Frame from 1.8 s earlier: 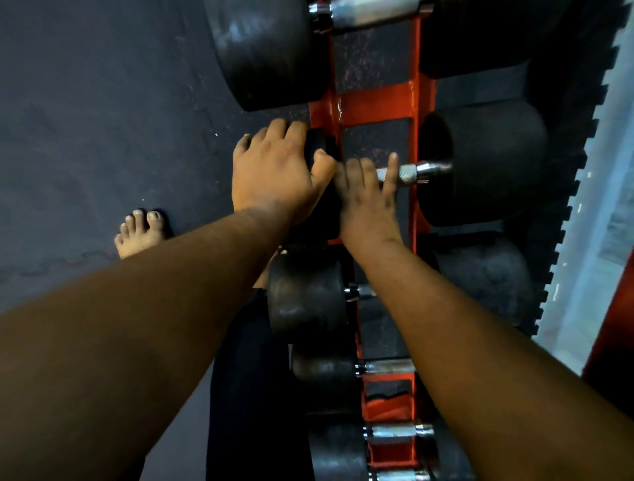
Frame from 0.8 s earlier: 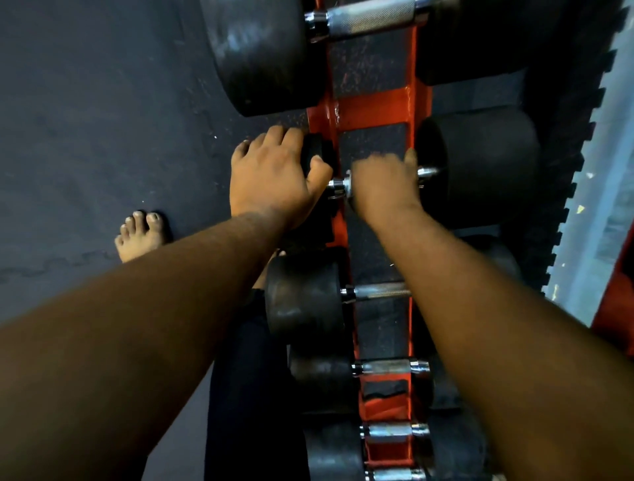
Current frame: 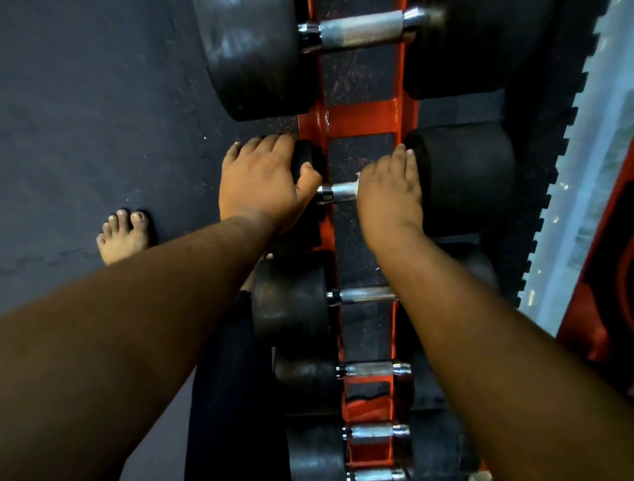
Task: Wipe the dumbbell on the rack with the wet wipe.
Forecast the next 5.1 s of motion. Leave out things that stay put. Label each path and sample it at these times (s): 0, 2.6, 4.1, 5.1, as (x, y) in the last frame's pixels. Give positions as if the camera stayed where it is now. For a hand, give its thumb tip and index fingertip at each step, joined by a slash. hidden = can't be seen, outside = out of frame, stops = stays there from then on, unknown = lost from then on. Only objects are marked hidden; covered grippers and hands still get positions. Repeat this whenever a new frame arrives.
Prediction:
white wet wipe: (358, 181) (358, 186) (328, 250) hidden
left hand: (305, 163)/(288, 149) (304, 163)/(286, 150) (304, 163)/(287, 146) (325, 338)/(303, 270)
right hand: (377, 182)/(382, 165) (344, 164)/(337, 171) (340, 244)/(329, 200) (334, 325)/(340, 284)

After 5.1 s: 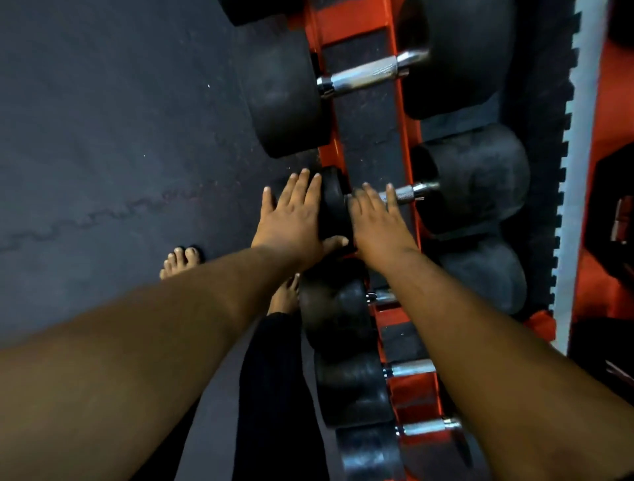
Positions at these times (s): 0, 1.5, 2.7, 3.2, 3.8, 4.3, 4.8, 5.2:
white wet wipe: hidden (349, 206) (369, 204) (400, 213) (397, 201) (392, 198) (361, 220) (358, 203)
left hand: (345, 234)/(314, 168) (355, 224)/(322, 166) stops
right hand: (355, 238)/(355, 193) (357, 211)/(358, 198) (385, 204)/(383, 179) (390, 211)/(396, 202) (404, 168)/(397, 176) (413, 174)/(394, 176) (353, 226)/(345, 217) (371, 218)/(362, 181)

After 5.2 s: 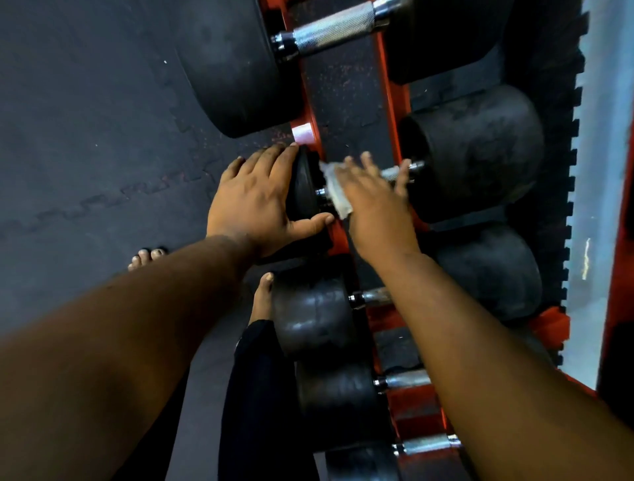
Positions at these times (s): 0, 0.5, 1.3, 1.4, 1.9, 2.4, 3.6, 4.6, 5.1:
white wet wipe: (337, 189) (365, 183) (358, 298) (358, 301) (358, 308) (361, 304) (401, 309) (402, 285) (406, 292)
left hand: (330, 211)/(287, 144) (331, 211)/(291, 147) (336, 357)/(313, 281) (347, 360)/(311, 280) (354, 357)/(321, 271) (356, 359)/(324, 272) (368, 311)/(327, 276) (348, 287)/(327, 266) (350, 289)/(329, 266)
right hand: (352, 207)/(339, 162) (383, 203)/(373, 161) (371, 321)/(356, 286) (373, 326)/(362, 287) (367, 316)/(362, 285) (381, 316)/(373, 283) (408, 331)/(417, 300) (407, 271)/(401, 268) (397, 275)/(395, 277)

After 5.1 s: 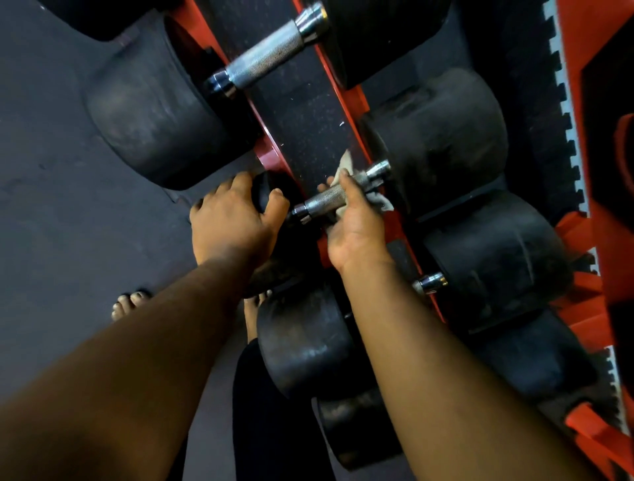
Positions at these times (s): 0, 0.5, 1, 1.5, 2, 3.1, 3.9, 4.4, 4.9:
white wet wipe: (354, 188) (339, 194) (351, 178) (384, 184) (345, 179) (332, 218) (325, 264) (363, 310) (362, 307)
left hand: (276, 189)/(256, 178) (275, 189)/(256, 178) (276, 190)/(258, 179) (274, 189)/(256, 177) (276, 189)/(257, 177) (277, 190)/(255, 178) (270, 226)/(244, 190) (338, 328)/(313, 285) (340, 327)/(311, 283)
right hand: (339, 171)/(336, 173) (332, 170)/(324, 177) (347, 149)/(344, 163) (336, 145)/(332, 156) (341, 150)/(335, 164) (296, 216)/(294, 232) (330, 274)/(308, 229) (372, 333)/(355, 295) (381, 334)/(363, 293)

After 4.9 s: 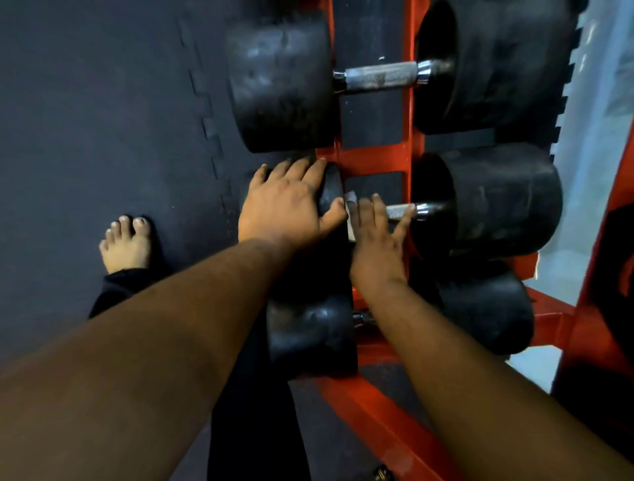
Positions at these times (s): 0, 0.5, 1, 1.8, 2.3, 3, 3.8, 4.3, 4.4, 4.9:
white wet wipe: (351, 215) (349, 215) (352, 216) (359, 208) (418, 246) (401, 207) (373, 213) (354, 214) (355, 202) (376, 284)
left hand: (338, 198)/(317, 160) (340, 198)/(317, 159) (339, 200)/(319, 162) (335, 200)/(318, 165) (338, 200)/(320, 164) (334, 199)/(318, 163) (332, 199)/(318, 163) (336, 199)/(318, 163) (337, 198)/(319, 161) (333, 252)/(319, 197)
right hand: (359, 247)/(356, 202) (358, 242)/(359, 204) (367, 224)/(365, 211) (379, 209)/(378, 200) (399, 234)/(394, 236) (408, 180)/(408, 192) (366, 195)/(354, 200) (363, 218)/(360, 218) (364, 212)/(359, 193) (377, 313)/(373, 266)

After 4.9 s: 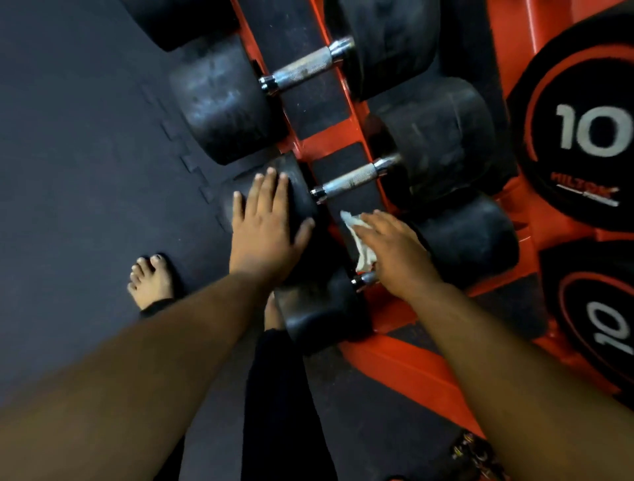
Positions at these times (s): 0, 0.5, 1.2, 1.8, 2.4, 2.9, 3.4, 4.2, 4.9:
white wet wipe: (361, 242) hidden hidden hidden hidden hidden (363, 280) (363, 284) (372, 275)
left hand: (306, 220)/(282, 180) (351, 289)/(326, 251) stops
right hand: (369, 267)/(352, 227) (360, 279)/(355, 273) (361, 280)/(356, 274) (371, 288)/(363, 270) (362, 278)/(360, 270) (367, 277)/(365, 272) (367, 277)/(364, 268) (366, 278)/(361, 272) (386, 268)/(379, 258)

